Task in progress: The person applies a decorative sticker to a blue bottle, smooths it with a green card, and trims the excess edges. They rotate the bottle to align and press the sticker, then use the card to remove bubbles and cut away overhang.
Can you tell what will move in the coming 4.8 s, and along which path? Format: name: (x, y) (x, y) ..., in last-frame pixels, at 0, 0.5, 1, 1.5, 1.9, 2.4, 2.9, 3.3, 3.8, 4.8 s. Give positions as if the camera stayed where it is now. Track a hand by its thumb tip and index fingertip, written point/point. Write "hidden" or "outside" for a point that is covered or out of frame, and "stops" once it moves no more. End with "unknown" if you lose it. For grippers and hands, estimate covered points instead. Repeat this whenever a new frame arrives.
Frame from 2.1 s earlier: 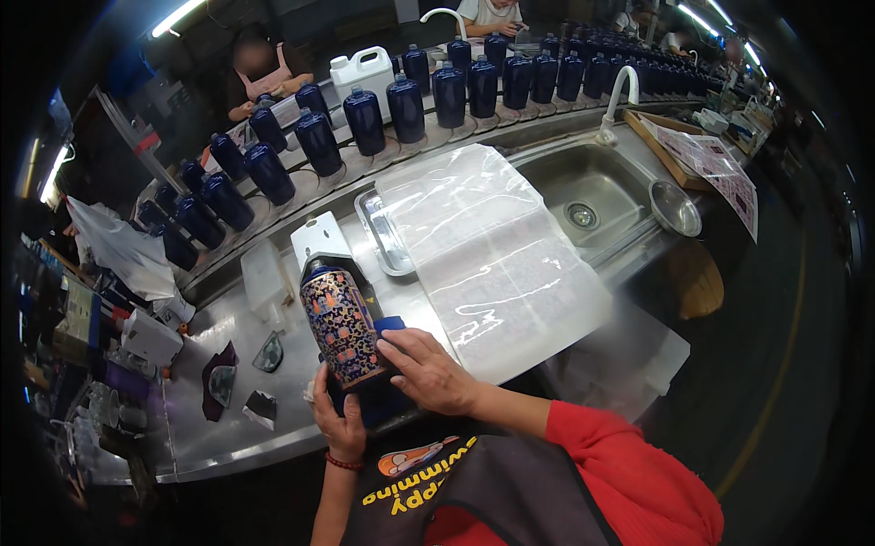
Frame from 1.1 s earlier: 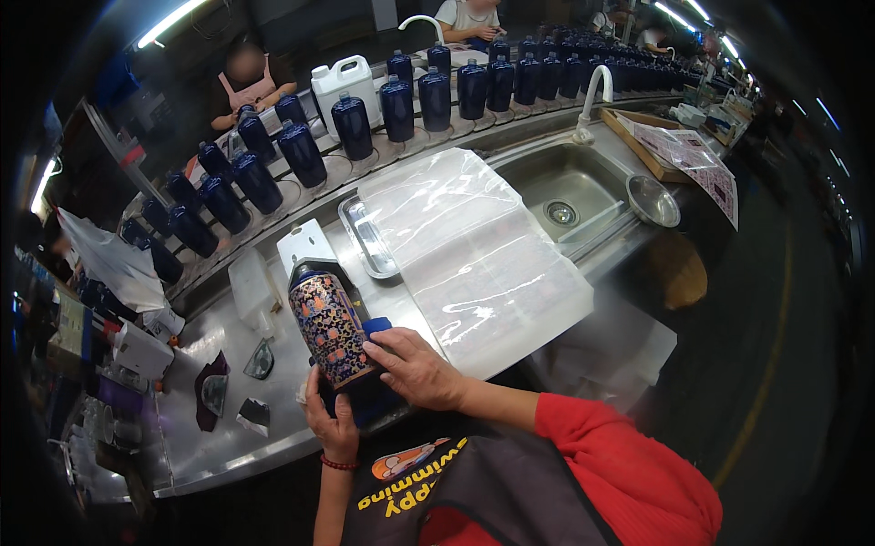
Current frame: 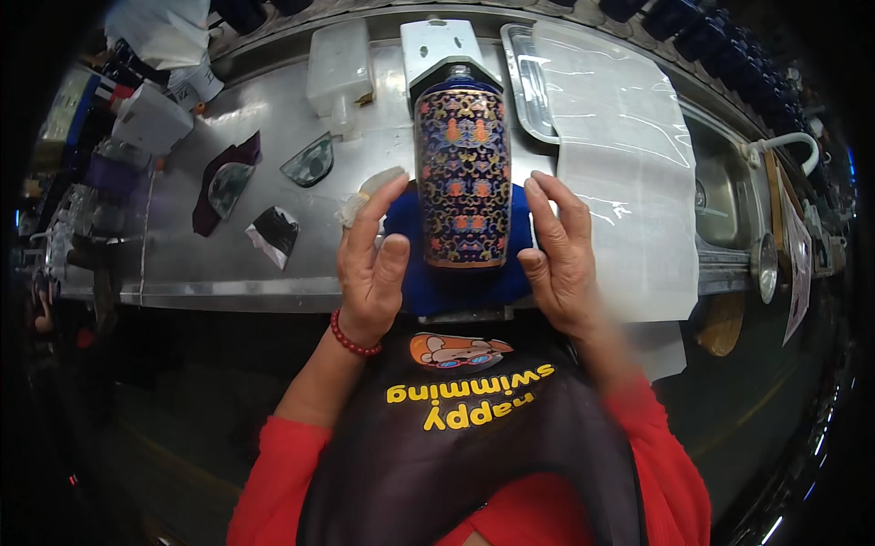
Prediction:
green scraper card: hidden (530, 184) (528, 186) (529, 183) (529, 182) (527, 186) (537, 185) (530, 186) (527, 189) (533, 223)
left hand: (398, 240)/(394, 185) (456, 187)/(413, 126) (459, 192)/(414, 128) (470, 229)/(453, 161) (475, 240)/(456, 164) (470, 241)/(456, 169) (472, 240)/(454, 168) (476, 233)/(458, 161) (473, 234)/(458, 165) (480, 300)/(464, 207)
right hand: (513, 248)/(525, 186) (488, 229)/(485, 165) (489, 240)/(478, 173) (490, 234)/(477, 168) (490, 234)/(478, 167) (491, 237)/(476, 172) (496, 229)/(492, 155) (495, 237)/(485, 169) (491, 239)/(478, 171) (508, 237)/(505, 171)

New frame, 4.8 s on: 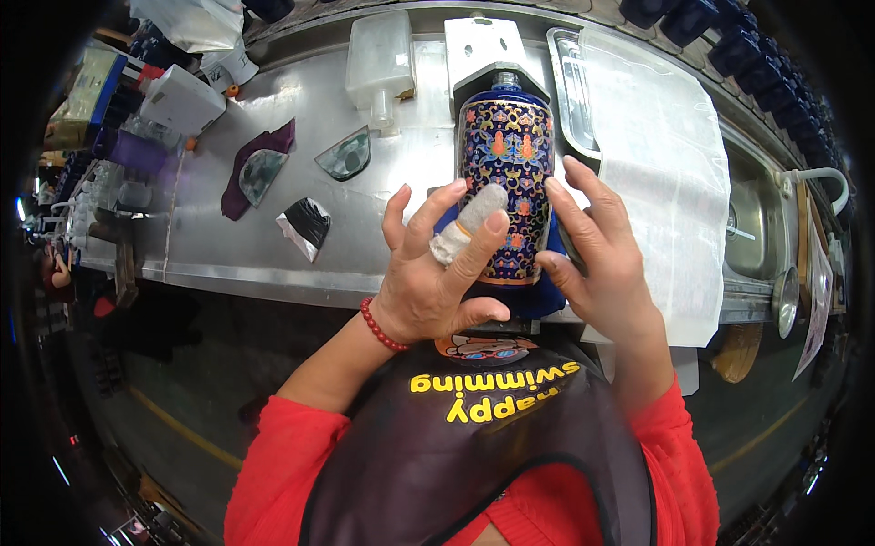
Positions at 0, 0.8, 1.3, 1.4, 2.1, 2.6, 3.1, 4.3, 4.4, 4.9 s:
green scraper card: (570, 243) (562, 241) (580, 273) (577, 274) (564, 278) (563, 279) (568, 288) (556, 302) (555, 310) (535, 329)
left hand: (511, 316)/(503, 220) (500, 278)/(472, 195) (508, 271)/(468, 173) (511, 270)/(469, 171) (510, 270)/(466, 171) (509, 278)/(467, 167) (497, 286)/(480, 196) (477, 294)/(479, 268) (475, 289)/(474, 265) (481, 282)/(481, 257)
right hand: (544, 253)/(548, 188) (544, 282)/(531, 264) (569, 279)/(576, 264) (565, 282)/(574, 266) (559, 276)/(566, 268) (559, 279)/(565, 268) (567, 284)/(569, 272) (556, 296)/(561, 283) (553, 306)/(558, 294) (535, 312)/(540, 307)

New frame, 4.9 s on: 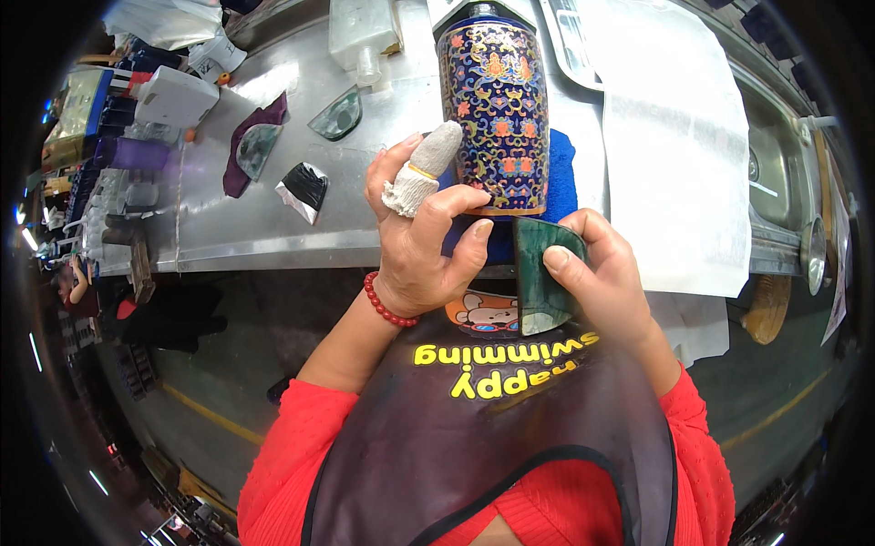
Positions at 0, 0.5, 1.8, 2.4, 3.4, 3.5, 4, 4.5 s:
green scraper card: (547, 273) (542, 278) (539, 270) (585, 253) (606, 223) (611, 210) (599, 190) (582, 167)
left hand: (482, 223)/(478, 194) (485, 222)/(481, 192) (486, 235)/(505, 202) (489, 248)/(506, 210) (508, 263)/(534, 230) (502, 256)/(510, 208) (470, 229)/(484, 193) (480, 216)/(445, 135)
right hand: (545, 253)/(552, 249) (542, 258)/(549, 251) (540, 251)/(545, 243) (589, 237)/(588, 221) (604, 208)/(601, 178) (608, 198)/(605, 165) (561, 222)/(517, 183) (577, 175)/(570, 144)

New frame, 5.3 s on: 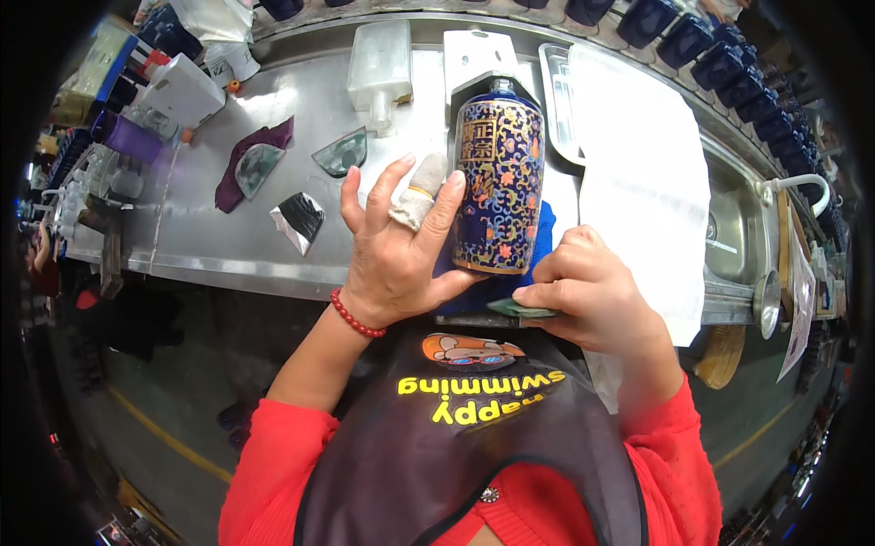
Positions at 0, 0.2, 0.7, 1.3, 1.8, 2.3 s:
green scraper card: (525, 307) (520, 278) (573, 232) (555, 251) (519, 305) (533, 277)
left hand: (483, 268)/(463, 180) (491, 270)/(473, 177) (481, 269)/(471, 168) (475, 269)/(468, 168) (477, 268)/(462, 165) (474, 262)/(448, 160)
right hand: (532, 270)/(522, 259) (532, 295)/(524, 277) (567, 247)/(569, 201) (512, 268)/(546, 192) (541, 310)/(531, 296) (543, 294)/(535, 274)

